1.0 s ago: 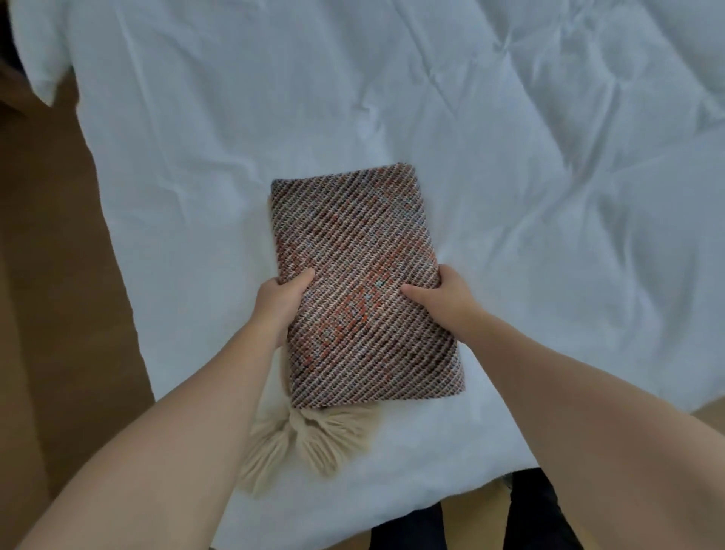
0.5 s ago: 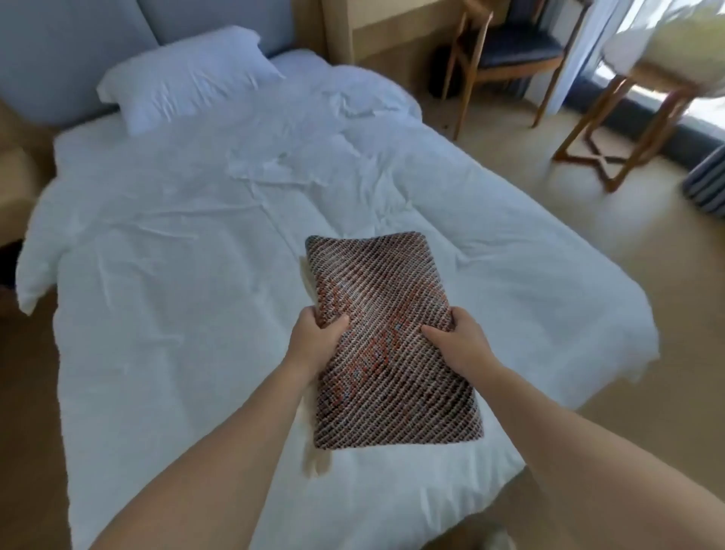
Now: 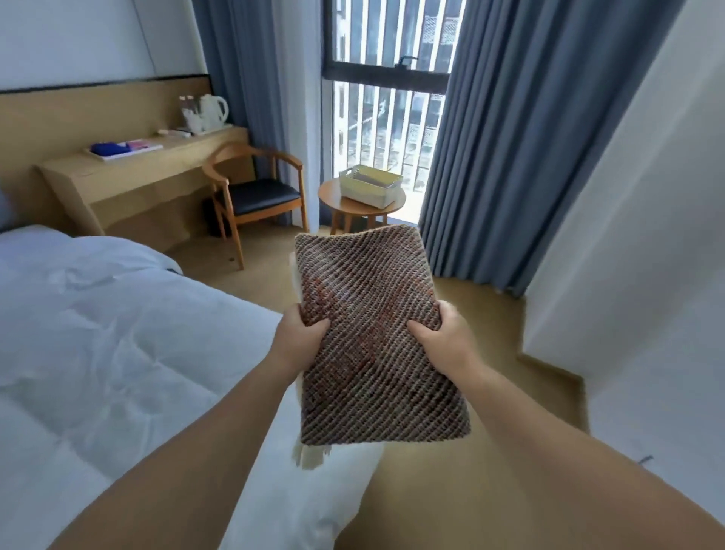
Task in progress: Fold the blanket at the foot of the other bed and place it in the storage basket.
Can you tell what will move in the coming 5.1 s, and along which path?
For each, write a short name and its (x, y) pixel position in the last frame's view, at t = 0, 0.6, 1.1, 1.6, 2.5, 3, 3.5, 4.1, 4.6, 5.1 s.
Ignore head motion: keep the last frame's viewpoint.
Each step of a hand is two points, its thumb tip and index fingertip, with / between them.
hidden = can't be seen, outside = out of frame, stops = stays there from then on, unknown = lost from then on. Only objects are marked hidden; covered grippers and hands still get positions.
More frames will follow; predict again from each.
folded woven blanket with tassels: (374, 333) (485, 267) (529, 228) (529, 201) (452, 158) (433, 140) (403, 127) (373, 140) (372, 176) (372, 184)
left hand: (332, 318)/(320, 310) (454, 247)/(449, 238) (500, 211)/(497, 203) (506, 189)/(498, 185) (435, 151)/(429, 149) (419, 135)/(414, 134) (389, 125)/(384, 126) (363, 143)/(360, 145) (363, 177)/(357, 180) (360, 181)/(351, 180)
right hand: (409, 318)/(420, 304) (513, 260)/(523, 255) (554, 216)/(557, 216) (548, 188)/(548, 183) (463, 148)/(463, 142) (441, 131)/(440, 127) (410, 119)/(410, 115) (380, 134)/(377, 131) (376, 170)/(372, 168) (362, 176)/(358, 172)

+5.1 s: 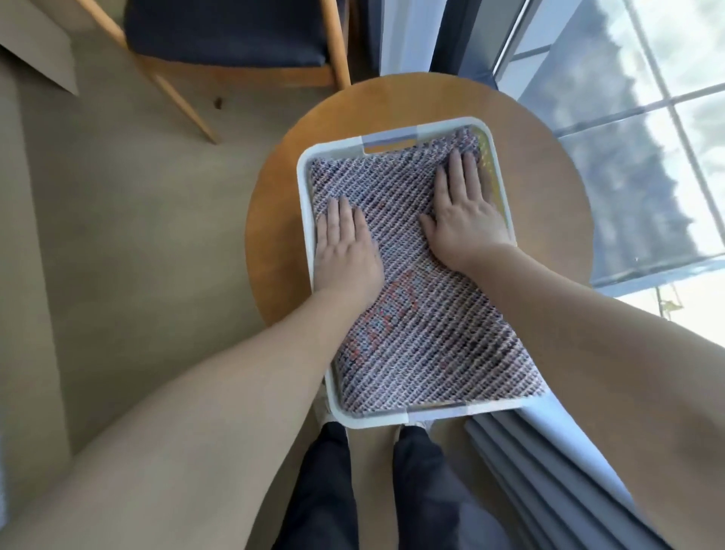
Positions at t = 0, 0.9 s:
left hand: (371, 235)/(351, 199) (404, 289)/(382, 242)
right hand: (422, 207)/(445, 159) (448, 300)/(469, 252)

